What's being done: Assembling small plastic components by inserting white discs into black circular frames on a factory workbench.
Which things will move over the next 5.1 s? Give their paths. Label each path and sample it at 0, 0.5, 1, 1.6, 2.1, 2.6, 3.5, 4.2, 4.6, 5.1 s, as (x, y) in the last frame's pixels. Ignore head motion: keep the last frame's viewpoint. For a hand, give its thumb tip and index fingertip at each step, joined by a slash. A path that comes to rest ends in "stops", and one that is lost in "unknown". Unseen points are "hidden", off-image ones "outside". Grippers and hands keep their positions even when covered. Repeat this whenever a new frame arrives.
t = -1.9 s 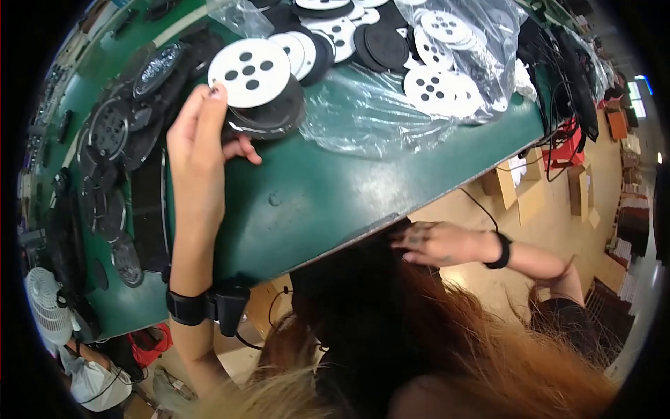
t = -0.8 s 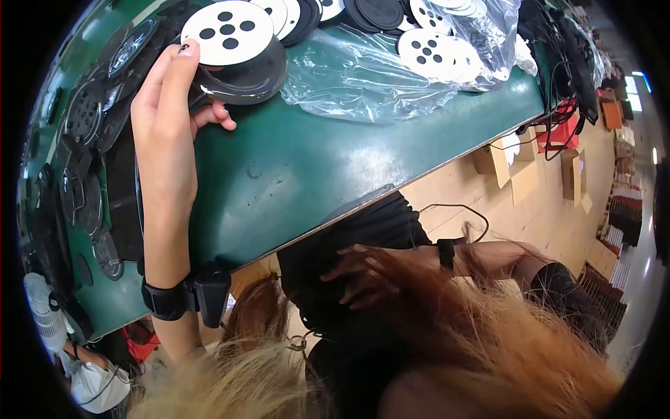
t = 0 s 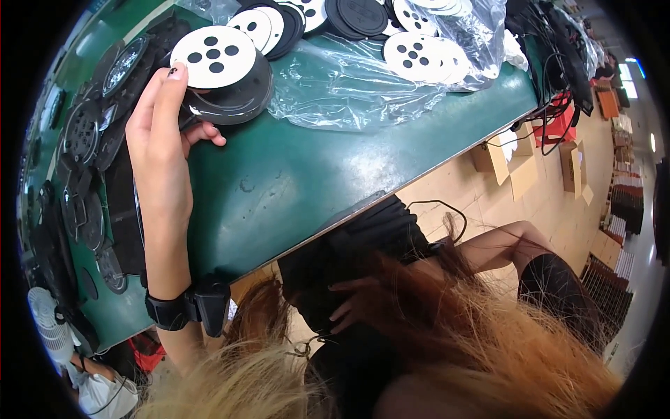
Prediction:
black round plastic frame: (230, 92) (233, 95) (236, 93) (233, 88) (226, 89) (216, 86) (198, 80) stops
black adhesive pad with white backing: (214, 57) (214, 59) (219, 57) (214, 53) (206, 59) (193, 57) (171, 54) (167, 60) stops
white perforated backing paper: (214, 57) (214, 59) (219, 57) (214, 53) (206, 59) (193, 57) (171, 54) (167, 60) stops
left hand: (178, 70)/(202, 67) (180, 71)/(205, 69) (183, 70)/(207, 67) (178, 66)/(201, 62) (171, 71)/(197, 73) (147, 63)/(172, 59) (145, 75)/(170, 74) (144, 85)/(163, 93) (142, 83)/(165, 87) (141, 83)/(168, 77)
right hand: (376, 252)/(351, 263) (367, 244)/(339, 254) (369, 234)/(339, 242) (378, 226)/(346, 231) (403, 234)/(362, 237) (371, 274)/(341, 280) (357, 296)/(309, 280) (350, 264)/(316, 268) (343, 292)/(317, 294) (359, 285)/(326, 289)

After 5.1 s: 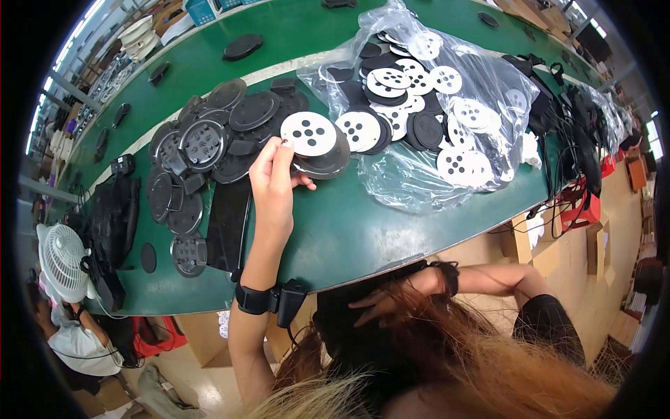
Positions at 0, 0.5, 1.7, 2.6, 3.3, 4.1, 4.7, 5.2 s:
black round plastic frame: (322, 155) (322, 156) hidden (314, 152) (318, 152) (309, 152) (305, 150) (301, 147)
black adhesive pad with white backing: (308, 134) (307, 133) hidden (299, 128) (306, 132) (294, 132) (290, 130) (284, 128)
white perforated backing paper: (308, 134) (307, 133) hidden (299, 128) (306, 132) (294, 132) (290, 130) (284, 128)
left hand: (286, 141)/(303, 144) (285, 141)/(302, 143) (284, 123)/(298, 121) (280, 135)/(293, 147) (286, 138)/(298, 143) (275, 141)/(289, 148) (268, 141)/(284, 147) (264, 139)/(280, 146)
right hand: (386, 327)/(360, 325) (395, 318)/(370, 306) (335, 310)/(340, 307) (411, 352)/(405, 346) (362, 286)/(355, 279) (384, 311)/(362, 315) (372, 328)/(356, 324) (358, 327)/(357, 317)

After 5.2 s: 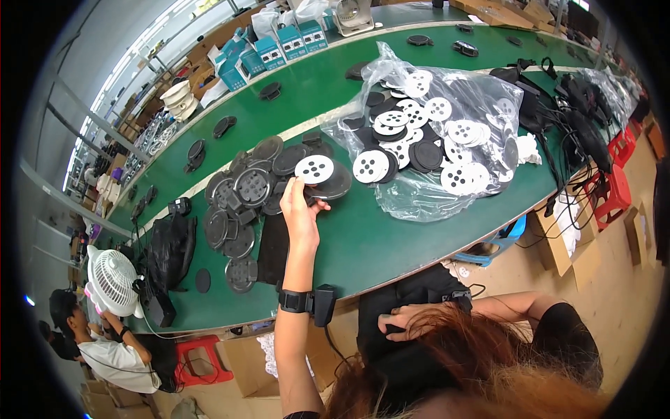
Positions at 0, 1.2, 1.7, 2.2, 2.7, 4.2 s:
black round plastic frame: (329, 182) (336, 180) (347, 177) (365, 190) (360, 180) (358, 177)
black adhesive pad with white backing: (314, 169) (320, 164) (345, 160) (354, 168) (355, 176) (352, 174)
white perforated backing paper: (314, 169) (320, 164) (345, 160) (354, 168) (355, 176) (352, 174)
left hand: (300, 178)/(312, 182) (305, 178)/(319, 177) (328, 171)/(334, 180) (344, 182)/(356, 179) (348, 185)/(356, 193) (354, 188)/(353, 202)
right hand: (392, 338)/(392, 330) (405, 341)/(386, 323) (356, 148)/(344, 142) (371, 178)/(364, 165) (372, 195)/(367, 182) (370, 195)/(363, 183)

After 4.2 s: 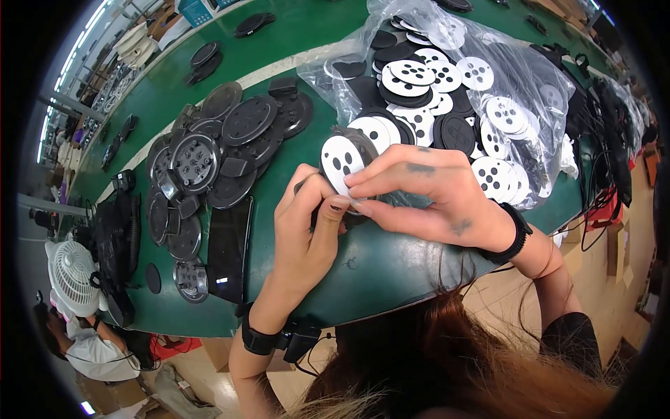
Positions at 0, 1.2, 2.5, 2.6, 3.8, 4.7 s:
black round plastic frame: (353, 168) (350, 161) (293, 153) (292, 152) (342, 169) (314, 161)
black adhesive pad with white backing: (343, 166) (343, 171) (269, 136) (265, 133) (378, 211) (389, 138)
white perforated backing paper: (343, 166) (346, 170) (446, 98) (444, 111) hidden hidden
left hand: (346, 192)/(340, 206) (349, 201)/(338, 209) (249, 175)/(276, 180) (241, 173)/(269, 179) (334, 200)/(333, 199) (252, 188)/(252, 141)
right hand: (373, 208)/(364, 189) (377, 210)/(370, 194) (469, 88)/(461, 87) (463, 101)/(457, 100) (406, 264)/(333, 182) (415, 151)/(357, 135)

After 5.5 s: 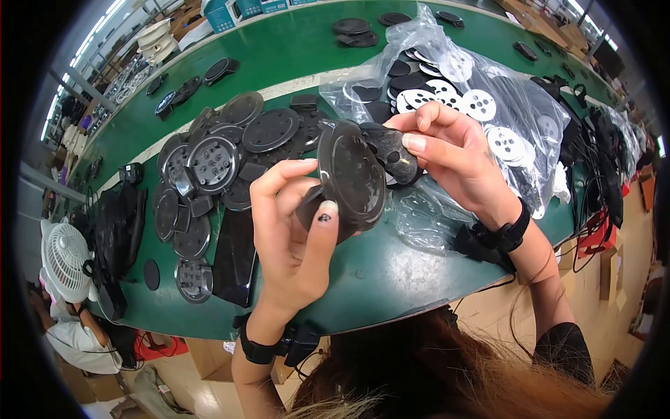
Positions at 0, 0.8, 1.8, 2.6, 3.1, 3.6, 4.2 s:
black round plastic frame: (351, 175) (378, 180) (376, 174) (364, 201) (352, 25) stops
black adhesive pad with white backing: (390, 153) (391, 158) (384, 175) (367, 201) (352, 24) stops
black round plastic frame: (187, 89) (187, 89) (187, 89) (187, 89) (187, 89) (238, 54) (226, 60)
black round plastic frame: (166, 103) (166, 103) (166, 103) (166, 103) (166, 103) (166, 103) (202, 66)
left hand: (325, 211)/(303, 155) (360, 221)/(326, 162) (330, 207)/(298, 147) (355, 200)/(330, 166) (331, 192)/(336, 164) (353, 210)/(359, 188) (358, 210)/(366, 192)
right hand: (414, 143)/(416, 129) (407, 154)/(428, 148) (401, 157)/(381, 126) (395, 185)/(380, 170) (353, 47)/(370, 31) (263, 71)/(254, 58) (253, 66)/(250, 65)

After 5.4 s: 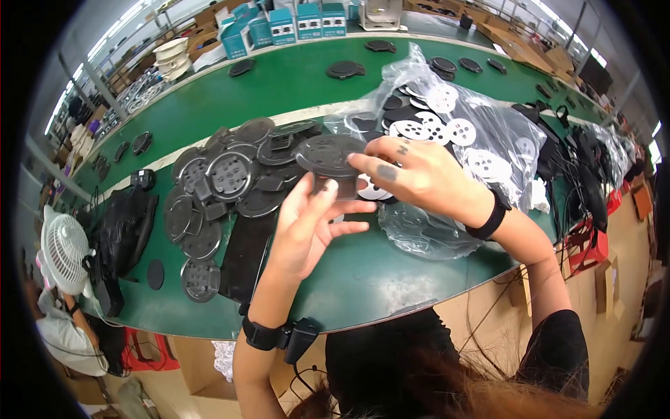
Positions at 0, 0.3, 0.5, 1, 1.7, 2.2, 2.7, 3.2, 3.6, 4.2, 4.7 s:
black round plastic frame: (331, 156) (315, 147) (326, 155) (347, 191) (381, 223) (387, 226) (378, 202) (377, 199) (374, 197) (372, 199) (381, 247)
black adhesive pad with white backing: (373, 185) (373, 185) (373, 183) (393, 157) (381, 192) (377, 196) (376, 200) (374, 199) (371, 199) (371, 200) (382, 209)
white perforated backing paper: (373, 185) (373, 185) (373, 183) (393, 157) (381, 192) (377, 196) (376, 200) (374, 199) (371, 199) (371, 200) (407, 165)
left hand: (325, 180)/(345, 167) (302, 182)/(313, 165) (300, 190)/(319, 177) (317, 209)/(340, 204) (358, 219)/(370, 211) (363, 223)/(378, 207) (367, 222)/(374, 221) (372, 225)/(376, 220) (368, 227)/(373, 226) (372, 229)/(374, 226) (360, 233)/(355, 246)
right hand: (380, 174)/(357, 157) (385, 182)/(383, 151) (382, 185)/(384, 162) (410, 163)/(413, 135) (401, 205)/(393, 191) (395, 206)/(388, 190) (394, 228)/(392, 211) (395, 229)/(390, 213) (392, 232)/(390, 216) (393, 228)/(394, 217) (427, 153)/(423, 148)

